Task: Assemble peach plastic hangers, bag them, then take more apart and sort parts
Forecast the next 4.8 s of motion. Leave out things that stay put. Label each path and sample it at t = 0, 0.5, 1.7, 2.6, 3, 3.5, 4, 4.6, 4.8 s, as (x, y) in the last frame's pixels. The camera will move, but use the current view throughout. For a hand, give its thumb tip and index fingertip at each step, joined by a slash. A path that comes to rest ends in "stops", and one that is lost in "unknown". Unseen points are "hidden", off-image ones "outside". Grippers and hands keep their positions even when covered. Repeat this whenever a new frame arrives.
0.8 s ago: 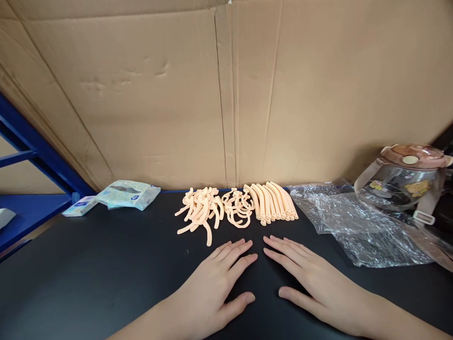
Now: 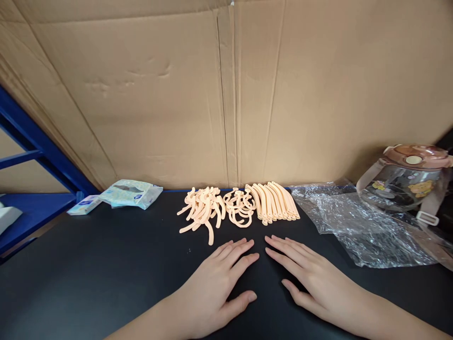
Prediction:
peach hanger end piece with notch: hidden hidden hidden hidden (197, 214) (237, 225) (249, 292) stops
left hand: (253, 297)/(262, 258) (251, 294)/(261, 257) (247, 276)/(249, 242) (206, 216)/(198, 220) (204, 218)/(198, 225) (217, 245)/(213, 249) (220, 284)/(220, 268) (201, 208)/(190, 217) (199, 205)/(190, 215)
right hand: (286, 279)/(263, 251) (285, 279)/(264, 252) (285, 280)/(264, 252) (285, 278)/(265, 252) (285, 278)/(264, 251) (285, 277)/(268, 239) (285, 278)/(265, 244) (285, 278)/(265, 252) (285, 279)/(265, 253)

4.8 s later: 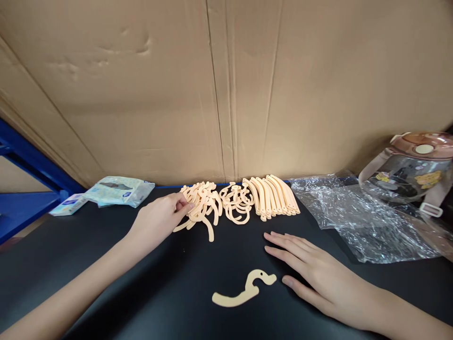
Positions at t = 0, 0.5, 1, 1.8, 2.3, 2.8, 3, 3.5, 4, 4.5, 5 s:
peach hanger end piece with notch: (248, 293) (248, 293) (248, 293) (248, 293) (248, 293) (248, 293) (248, 293) (250, 312) (249, 316) stops
peach hanger end piece with notch: (197, 205) (226, 226) (248, 284) (245, 288) (245, 288) (245, 288) (245, 288) (248, 306) stops
peach curved hanger arm: hidden hidden hidden hidden hidden (264, 190) (264, 185) (270, 246) (262, 246) stops
peach curved hanger arm: hidden hidden hidden hidden hidden (267, 187) (266, 181) (266, 239) (268, 248) stops
peach hanger hook: hidden hidden hidden hidden hidden hidden hidden hidden hidden (233, 202) (236, 241)
left hand: (193, 203)/(183, 213) (209, 245)/(199, 254) (225, 297)/(216, 306) (211, 269)/(210, 276) (211, 264)/(198, 279) (210, 268)/(207, 281) (224, 304)/(225, 284) (222, 311)/(229, 319) (229, 325)/(232, 317) (216, 282)/(217, 287) (211, 270)/(216, 264)
right hand: (285, 279)/(264, 251) (285, 280)/(264, 252) (286, 279)/(264, 250) (286, 279)/(264, 251) (272, 198)/(274, 199) (262, 190)/(267, 185) (268, 192)/(270, 185) (279, 250)/(280, 250) (248, 215)/(249, 213) (233, 203)/(237, 206) (250, 237)/(251, 244)

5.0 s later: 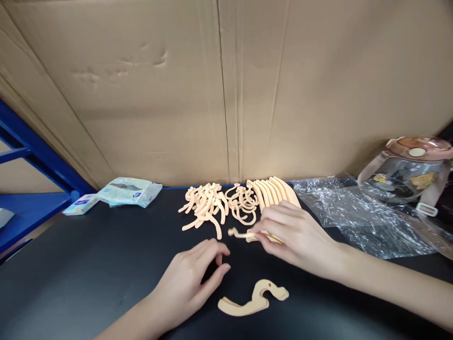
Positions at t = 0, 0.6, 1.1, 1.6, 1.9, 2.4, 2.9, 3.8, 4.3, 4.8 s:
peach curved hanger arm: (265, 238) (265, 238) (265, 238) (283, 248) (280, 259) (261, 256) (257, 267) (230, 258) (223, 300) (233, 307)
peach hanger hook: (246, 235) (282, 251) (284, 240) (295, 217) (291, 222) (291, 223) (287, 238) (284, 236) (295, 257) (284, 272)
left hand: (223, 263)/(227, 257) (269, 275)/(262, 280) (274, 271)/(262, 265) (256, 242)/(259, 239) (252, 251)/(253, 252) (233, 251)/(238, 255) (227, 253)/(233, 259) (231, 263)/(244, 258) (248, 311)/(243, 321) (264, 329)/(255, 320)
right hand: (259, 231)/(259, 238) (297, 252)/(283, 228) (287, 281)/(267, 258) (292, 240)/(284, 238) (287, 246)/(280, 245) (291, 249)/(281, 255) (290, 275)/(281, 270) (291, 257)/(278, 231) (285, 283)/(281, 274) (282, 301)/(270, 275)

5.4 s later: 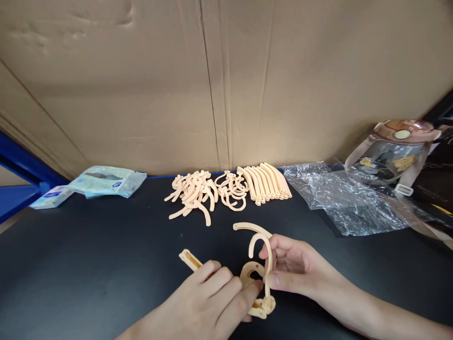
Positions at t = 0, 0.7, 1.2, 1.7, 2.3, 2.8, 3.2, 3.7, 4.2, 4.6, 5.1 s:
peach curved hanger arm: (222, 286) (219, 292) (210, 276) (187, 277) (188, 276) (190, 285) (191, 294) (192, 299) (197, 302) (202, 298) (205, 289)
peach curved hanger arm: (263, 231) (263, 231) (263, 231) (266, 232) (260, 252) (259, 253) (256, 257) (254, 263) (254, 267) stops
peach hanger hook: (268, 255) (273, 257) (264, 232) (218, 209) (218, 216) (220, 221) (228, 229) (230, 232) stops
left hand: (249, 307)/(258, 286) (248, 308)/(257, 293) (227, 280)/(247, 263) (222, 247)/(220, 234) (218, 233)/(224, 237) (223, 240)/(229, 246) (228, 249)/(234, 253) (230, 259)/(235, 258) (234, 263)/(231, 264) (235, 266)/(230, 269) (234, 267)/(229, 268)
right hand: (264, 281)/(261, 263) (261, 278)/(272, 270) (264, 260)/(261, 243) (271, 237)/(268, 235) (270, 250)/(272, 249) (266, 255)/(268, 250) (264, 258)/(261, 256) (264, 260)/(260, 260) (266, 259)/(260, 261) (267, 263)/(260, 263) (267, 264)/(259, 262)

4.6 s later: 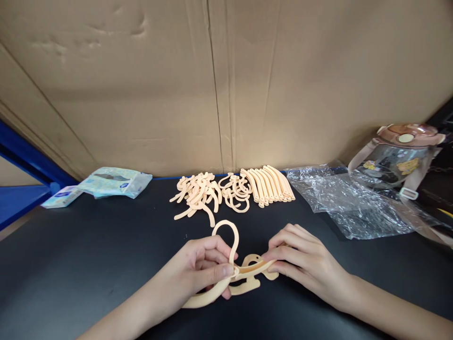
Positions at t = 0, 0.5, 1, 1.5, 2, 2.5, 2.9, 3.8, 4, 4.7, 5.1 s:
peach hanger end piece with notch: (246, 263) (246, 263) (246, 263) (246, 263) (246, 263) (246, 263) (246, 263) (239, 248) (231, 250) (235, 256) (225, 255)
peach curved hanger arm: (209, 297) (212, 288) (212, 284) (214, 283) (230, 302) (258, 264) (274, 261) (277, 253) (278, 258) (276, 258) (274, 256)
peach curved hanger arm: (257, 270) (258, 271) (257, 271) (261, 270) (263, 256) (288, 214) (283, 209) (277, 220) (274, 219) (269, 218) (269, 219)
peach hanger hook: (235, 234) (235, 233) (235, 232) (242, 234) (253, 239) (278, 210) (276, 216) (271, 227) (272, 228) (269, 229) (268, 229)
left hand: (241, 266)/(235, 269) (239, 267)/(234, 268) (239, 263)/(237, 265) (241, 263)/(242, 269) (249, 284)/(260, 296) (231, 267)/(244, 263) (231, 263)/(244, 251) (221, 255)/(231, 254) (213, 249)/(231, 248) (235, 259)/(243, 251) (229, 259)/(240, 253)
right hand: (271, 264)/(264, 264) (271, 266)/(264, 263) (271, 270)/(264, 267) (269, 273)/(266, 257) (270, 272)/(257, 264) (288, 228)/(284, 231) (296, 222)/(285, 226) (288, 221)/(280, 220) (281, 236)/(275, 232) (275, 268)/(276, 261) (275, 265)/(274, 260)

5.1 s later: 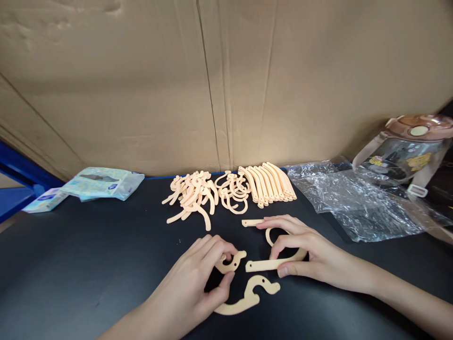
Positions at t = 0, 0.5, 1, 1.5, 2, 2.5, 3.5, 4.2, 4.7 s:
peach hanger end piece with notch: (220, 265) (214, 278) (220, 281) (225, 285) (229, 289) (233, 293) (239, 301) (240, 301) (236, 299)
peach curved hanger arm: (275, 264) (274, 267) (272, 275) (270, 278) (270, 279) (270, 282) (273, 289) stops
peach curved hanger arm: (268, 223) (266, 223) (263, 227) (261, 229) (260, 233) (259, 236) stops
peach hanger hook: (268, 234) (267, 236) (263, 241) (262, 244) (264, 248) (265, 250) stops
left hand: (225, 268)/(237, 262) (223, 274)/(227, 274) (238, 283)/(223, 293) (241, 286)/(229, 297) (242, 288)/(227, 299) (243, 292)/(228, 300) (244, 302)/(231, 301) (244, 302)/(232, 299) (240, 295)/(233, 299)
right hand: (276, 275)/(274, 269) (278, 282)/(273, 272) (277, 295)/(272, 280) (275, 301)/(269, 283) (275, 300)/(268, 284) (273, 302)/(268, 285) (276, 308)/(272, 291) (276, 308)/(272, 291) (275, 300)/(267, 281)

